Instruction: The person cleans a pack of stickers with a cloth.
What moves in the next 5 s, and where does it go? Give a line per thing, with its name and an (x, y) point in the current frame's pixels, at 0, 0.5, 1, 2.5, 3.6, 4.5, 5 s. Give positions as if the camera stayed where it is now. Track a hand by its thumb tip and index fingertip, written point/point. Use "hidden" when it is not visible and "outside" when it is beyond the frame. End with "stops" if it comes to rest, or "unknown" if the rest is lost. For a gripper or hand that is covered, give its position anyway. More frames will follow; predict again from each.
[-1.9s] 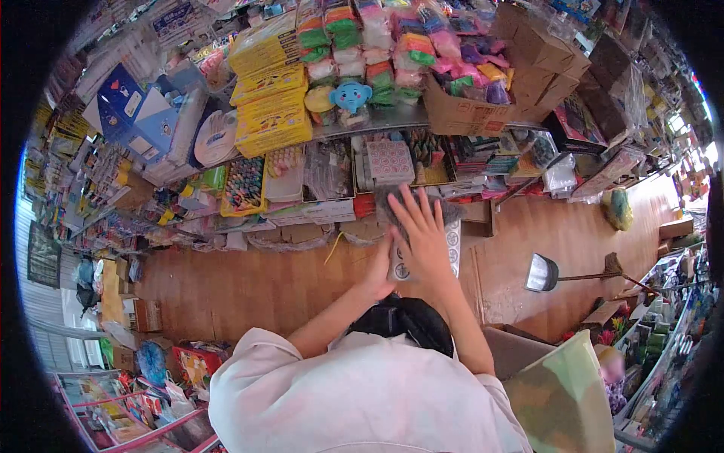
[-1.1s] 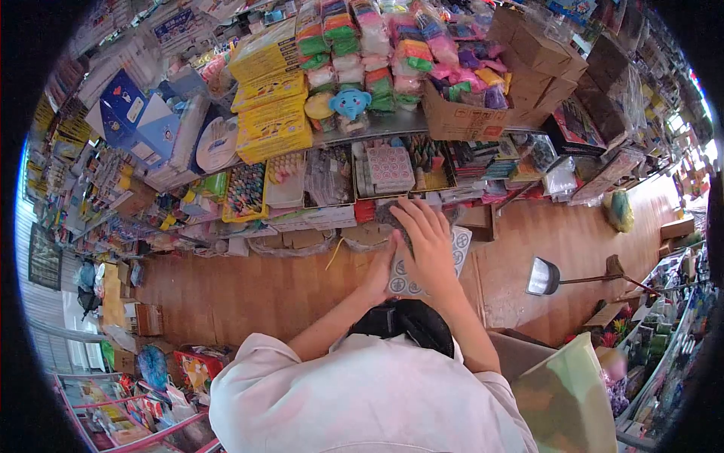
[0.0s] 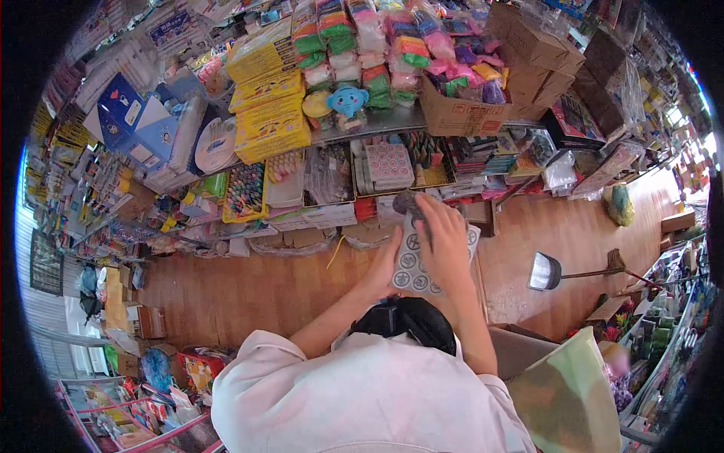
dark grey cleaning cloth: (413, 211) (435, 235) (428, 218) (441, 191) (379, 221) (458, 261) (452, 277)
large square pack with round red and black symbols: (433, 258) (409, 221) (402, 216) (421, 238) (357, 199) (418, 233) (418, 240)
left hand: (393, 228)/(417, 230) (363, 210)/(389, 203) (360, 210)/(385, 202) (405, 235)/(404, 225) (354, 209)/(350, 209) (402, 252)/(417, 242) (370, 222)/(403, 218)
right hand: (425, 225)/(428, 200) (453, 257)/(455, 230) (447, 241)/(448, 214) (456, 211)/(459, 186) (380, 254)/(394, 227) (471, 231)/(448, 222) (461, 247)/(452, 241)

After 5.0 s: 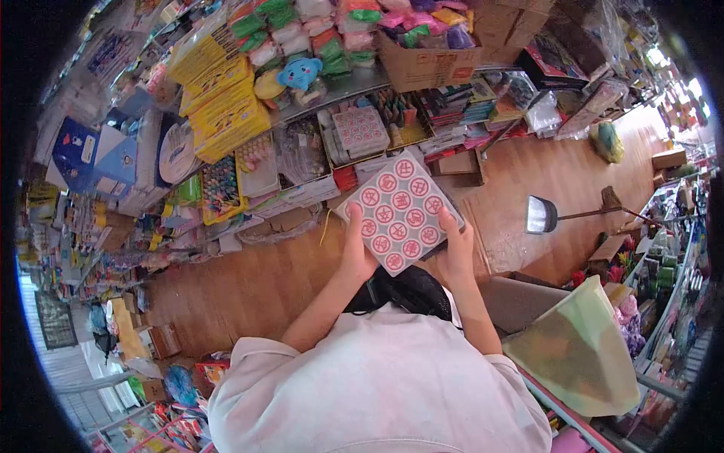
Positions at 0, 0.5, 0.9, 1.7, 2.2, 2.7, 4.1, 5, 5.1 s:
dark grey cleaning cloth: (443, 245) (386, 202) (383, 198) (435, 217) (435, 149) (421, 141) (422, 129) (416, 176) (418, 173)
large square pack with round red and black symbols: (399, 211) (386, 217) (391, 236) (405, 180) (421, 129) hidden hidden (398, 163) (390, 169)
left hand: (342, 201)/(379, 189) (332, 210)/(365, 198) (339, 215)/(366, 204) (362, 162)/(386, 167) (312, 209)/(323, 205) (307, 225)/(319, 220) (315, 221)/(327, 217) (392, 183)/(386, 157) (385, 187)/(378, 169)
right hand: (448, 211)/(437, 205) (376, 245)/(363, 213) (381, 229)/(370, 201) (439, 185)/(431, 188) (432, 124)/(441, 134) (420, 119)/(430, 127) (420, 104)/(431, 105) (412, 146)/(413, 158) (408, 140)/(410, 149)

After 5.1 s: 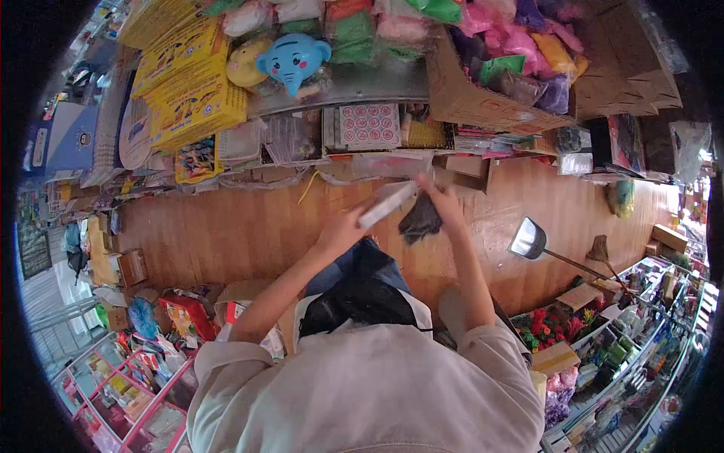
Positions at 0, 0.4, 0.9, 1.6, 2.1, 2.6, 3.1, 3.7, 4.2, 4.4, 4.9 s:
dark grey cleaning cloth: (420, 220) (411, 153) (413, 148) (411, 127) (393, 199) (443, 167) (445, 129) (445, 135) stops
large square pack with round red and black symbols: (388, 205) (291, 244) (289, 255) (297, 259) (325, 235) (435, 158) (422, 117) stops
left hand: (375, 228)/(373, 200) (300, 259)/(290, 265) (294, 268)/(285, 273) (302, 270)/(292, 274) (322, 254)/(313, 246) (367, 222)/(357, 193) (301, 268)/(297, 257) (308, 265)/(305, 253) stops
right hand: (423, 175)/(421, 182) (405, 132)/(414, 135) (409, 128)/(409, 121) (417, 111)/(419, 107) (386, 195)/(384, 177) (446, 158)/(443, 146) (441, 120)/(442, 109) (437, 118)/(441, 103) (439, 120)/(440, 105) (440, 113)/(441, 100) (439, 125)/(445, 113)

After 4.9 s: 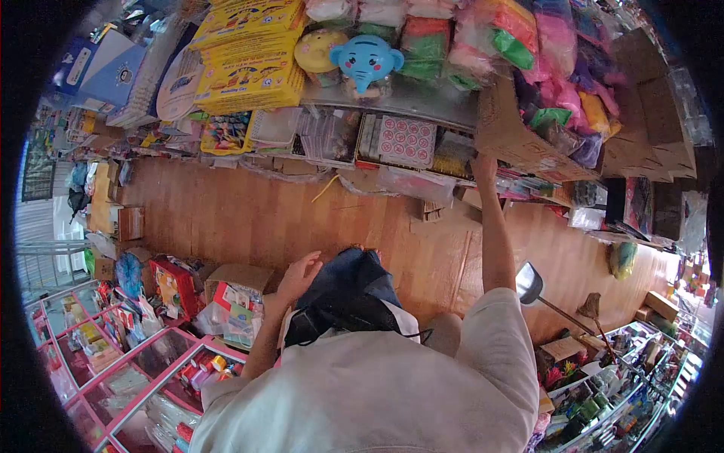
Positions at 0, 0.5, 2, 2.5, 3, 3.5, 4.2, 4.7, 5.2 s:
dark grey cleaning cloth: (472, 166) (455, 202) (473, 259) (479, 174) hidden hidden (469, 185) (443, 324) (441, 314)
large square pack with round red symbols: (406, 140) (406, 140) (430, 228) (460, 150) (452, 155) (455, 151) (461, 153) stops
small square pack with round red and black symbols: hidden hidden hidden hidden hidden hidden hidden (366, 130) (345, 128)
left hand: (319, 265)/(318, 254) (359, 194)/(351, 180) (384, 197)/(390, 198) (356, 232)/(358, 227) (309, 247)/(313, 247) (316, 244)/(319, 244) (357, 173)/(350, 163) (375, 142)/(364, 140) (340, 128)/(332, 135)
right hand: (470, 156)/(478, 146) (461, 193)/(473, 186) (461, 234)/(460, 221) (471, 162)/(476, 154) (464, 154)/(467, 147) (465, 153)/(477, 143) (467, 179)/(473, 179) (453, 310)/(457, 311) (453, 302)/(456, 302)

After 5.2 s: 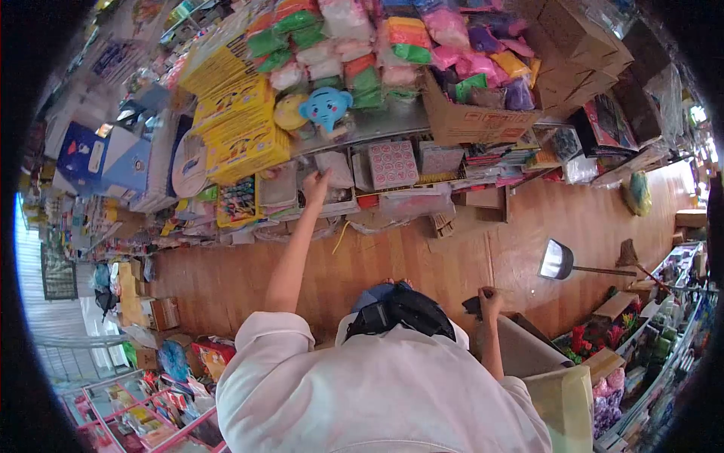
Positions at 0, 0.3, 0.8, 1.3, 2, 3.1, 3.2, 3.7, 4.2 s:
dark grey cleaning cloth: (474, 306) (473, 281) (417, 272) (423, 294) (431, 284) (442, 318) (466, 316) (393, 319) (396, 306)
small square pack with round red and black symbols: (334, 170) (326, 203) (385, 257) (415, 260) (403, 289) (395, 312) (393, 310) (379, 302) (373, 297)
left hand: (329, 171)/(326, 179) (309, 220)/(312, 214) (370, 283)/(374, 268) (382, 298)/(388, 283) (389, 312)/(392, 292) (356, 310)/(381, 291) (355, 309)/(379, 293) (350, 301)/(371, 286) (347, 296)/(367, 282)
right hand: (481, 291)/(484, 290) (483, 265)/(478, 266) (391, 286)/(378, 266) (402, 316)/(394, 292) (426, 309)/(424, 284) (421, 317)/(433, 294) (449, 308)/(469, 292) (380, 339)/(384, 307) (377, 320)/(393, 279)

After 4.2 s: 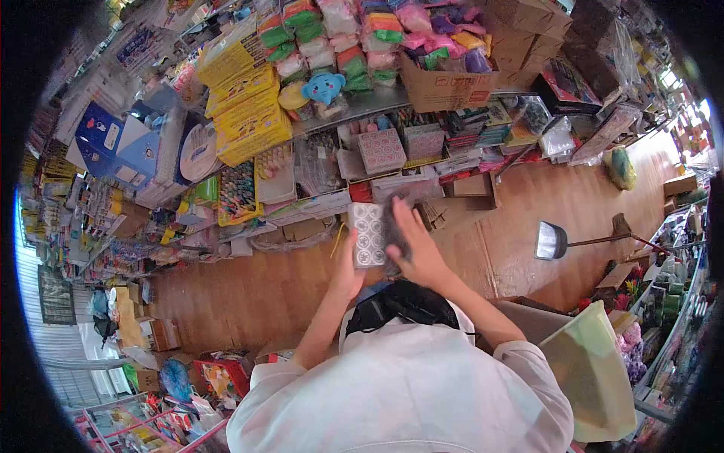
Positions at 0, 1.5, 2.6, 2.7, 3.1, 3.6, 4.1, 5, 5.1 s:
dark grey cleaning cloth: (399, 232) (488, 285) (478, 282) (480, 285) (479, 263) (402, 194) (423, 229) (420, 238) (418, 239)
small square pack with round red and black symbols: (377, 234) (333, 166) hidden hidden hidden hidden hidden hidden hidden
small square whitish plastic pack: (351, 164) (351, 164) (348, 153) (347, 152) (346, 155) (377, 209) (425, 228) (424, 232) (413, 227)
left hand: (352, 231)/(370, 223) (333, 156)/(330, 170) (363, 161)/(347, 159) (361, 160)/(343, 157) (340, 156)/(330, 157) (350, 212)/(353, 202) (385, 237)/(388, 211) (380, 247)/(382, 218) (376, 242)/(377, 218)
right hand: (383, 251)/(393, 205) (498, 277)/(490, 282) (485, 275)/(479, 279) (487, 279)/(481, 282) (488, 255)/(480, 260) (367, 232)/(358, 184) (388, 260)/(408, 206) (379, 262)/(398, 205) (388, 263)/(405, 207)

